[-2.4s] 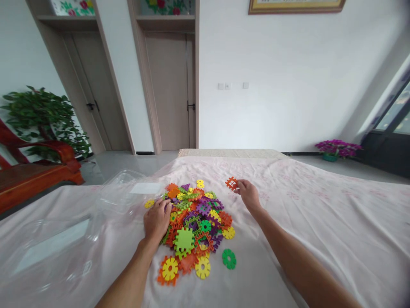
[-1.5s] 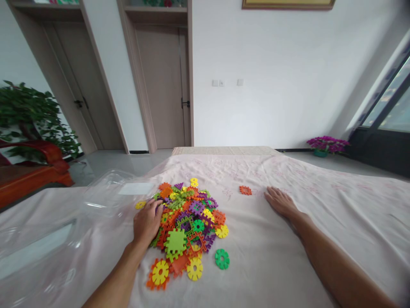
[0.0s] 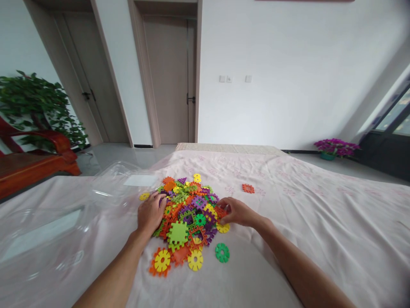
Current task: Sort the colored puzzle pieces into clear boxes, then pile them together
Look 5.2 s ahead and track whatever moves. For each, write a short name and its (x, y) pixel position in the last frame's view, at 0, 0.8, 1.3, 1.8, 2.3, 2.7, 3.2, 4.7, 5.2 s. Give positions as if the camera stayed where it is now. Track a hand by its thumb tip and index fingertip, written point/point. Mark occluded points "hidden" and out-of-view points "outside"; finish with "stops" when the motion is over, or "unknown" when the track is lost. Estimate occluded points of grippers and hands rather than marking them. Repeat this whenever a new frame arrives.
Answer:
orange toothed puzzle piece: (222, 211) (250, 186) stops
orange open frame puzzle piece: hidden (219, 216) (219, 216) (219, 213) (242, 188) (247, 187) stops
right hand: (221, 223)/(218, 207) (250, 192)/(252, 185) (232, 200)/(230, 198) (220, 218)/(216, 205) (245, 188)/(245, 184) (250, 190)/(247, 187) (222, 205)/(216, 202) (254, 193)/(256, 183) (247, 191)/(247, 193)

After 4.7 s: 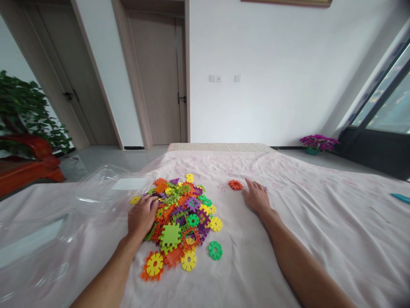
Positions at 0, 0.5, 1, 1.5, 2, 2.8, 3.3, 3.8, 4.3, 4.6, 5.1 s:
purple toothed puzzle piece: (202, 217) (202, 217) (203, 217) (218, 191) (255, 186) stops
yellow flower-shaped disc: hidden hidden hidden (206, 214) (206, 214) (206, 214) (207, 215) (232, 202) (240, 207) stops
yellow flower-shaped disc: (215, 223) (215, 223) (215, 223) (215, 223) (215, 223) (215, 223) (215, 223) (215, 223) (215, 223) (215, 223) (221, 214)
right hand: (245, 189)/(246, 179) (237, 188)/(238, 190) (208, 221)/(211, 216) (222, 192)/(221, 191) (258, 188)/(256, 185) (218, 205)/(218, 204) (211, 216)/(212, 214) (236, 201)/(241, 204) (240, 205)/(243, 205) (222, 224)/(221, 216) (224, 217)/(226, 212)

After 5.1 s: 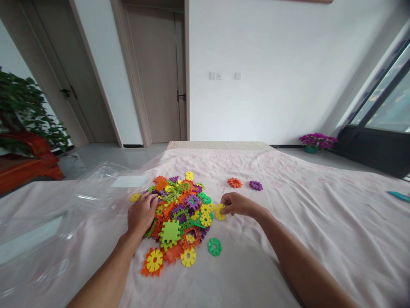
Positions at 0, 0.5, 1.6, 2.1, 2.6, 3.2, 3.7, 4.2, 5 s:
yellow flower-shaped disc: (220, 211) (235, 206) hidden hidden hidden (234, 205) stops
yellow flower-shaped disc: (206, 219) (206, 219) (206, 219) (206, 219) (206, 219) (209, 216) (232, 198) (232, 200) (235, 199)
right hand: (223, 214)/(225, 209) (236, 198)/(237, 199) (229, 203)/(228, 203) (228, 204)/(227, 205) (217, 210)/(213, 204) (209, 217)/(210, 210) (233, 193)/(234, 193) (229, 196)/(228, 196) (212, 210)/(212, 203)

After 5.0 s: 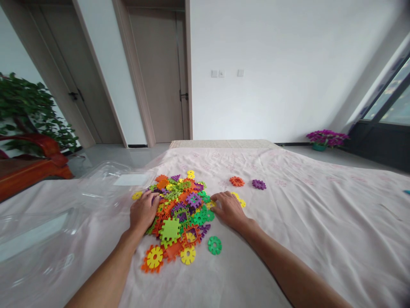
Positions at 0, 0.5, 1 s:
yellow flower-shaped disc: (211, 204) (220, 196) (232, 197)
right hand: (213, 209)/(212, 201) (222, 196)/(219, 194) (233, 193)/(230, 190)

